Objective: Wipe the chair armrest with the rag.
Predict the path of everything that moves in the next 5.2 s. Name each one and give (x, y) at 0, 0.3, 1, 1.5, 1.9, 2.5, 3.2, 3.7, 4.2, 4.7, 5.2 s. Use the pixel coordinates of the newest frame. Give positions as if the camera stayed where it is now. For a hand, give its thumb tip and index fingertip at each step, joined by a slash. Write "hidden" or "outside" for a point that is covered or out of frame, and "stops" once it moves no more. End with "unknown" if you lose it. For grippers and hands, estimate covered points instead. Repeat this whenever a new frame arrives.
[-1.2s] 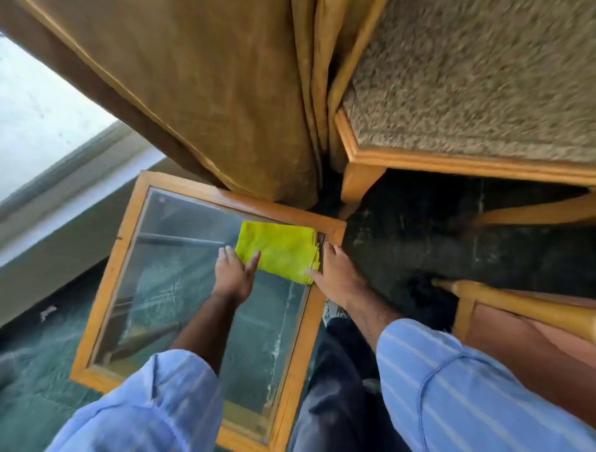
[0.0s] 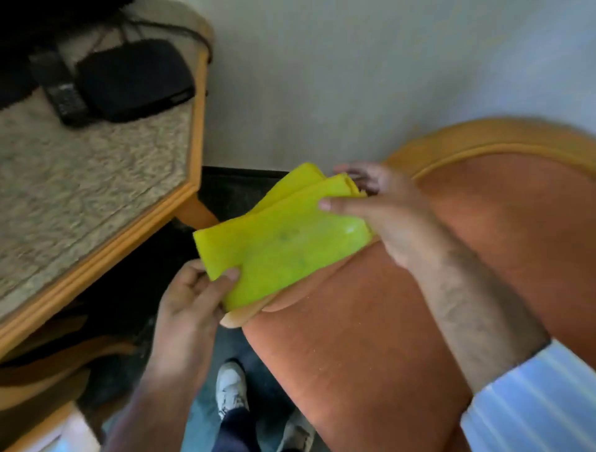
yellow rag: (282, 239) (339, 213) (344, 205) (260, 284) (346, 202) (302, 264) (555, 385) outside outside outside outside
left hand: (235, 274)/(232, 265) (314, 252)/(294, 265) (358, 233)/(354, 192) (271, 315)/(272, 274) (363, 223)/(354, 184) (314, 227)/(295, 194) outside outside outside outside outside
right hand: (322, 213)/(330, 177) (361, 191)/(363, 159) (382, 157)/(388, 141) (379, 158)/(383, 137) (380, 156)/(381, 139) (370, 204)/(380, 208) (529, 418)/(530, 421) outside outside outside outside

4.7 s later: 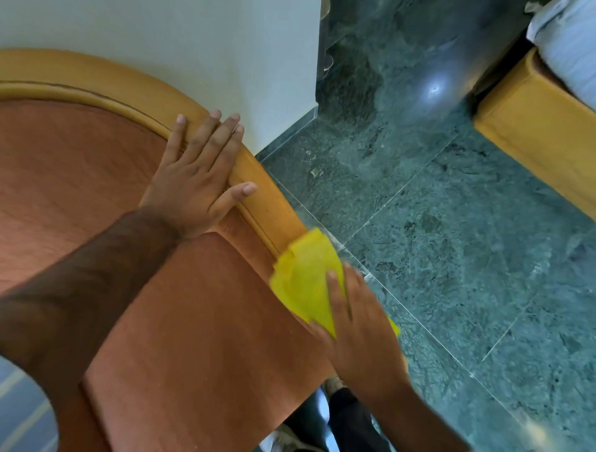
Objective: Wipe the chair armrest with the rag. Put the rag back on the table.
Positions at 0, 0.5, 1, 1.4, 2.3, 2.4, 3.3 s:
yellow rag: (321, 289) (282, 233) (293, 247) (230, 280) outside outside outside
left hand: (250, 181)/(234, 125) (255, 184)/(236, 129) (281, 210)/(224, 203) (167, 283)/(164, 262) outside outside outside
right hand: (317, 327)/(343, 281) (266, 248)/(299, 210) (326, 269)/(337, 267) (273, 269)/(275, 249) outside outside outside

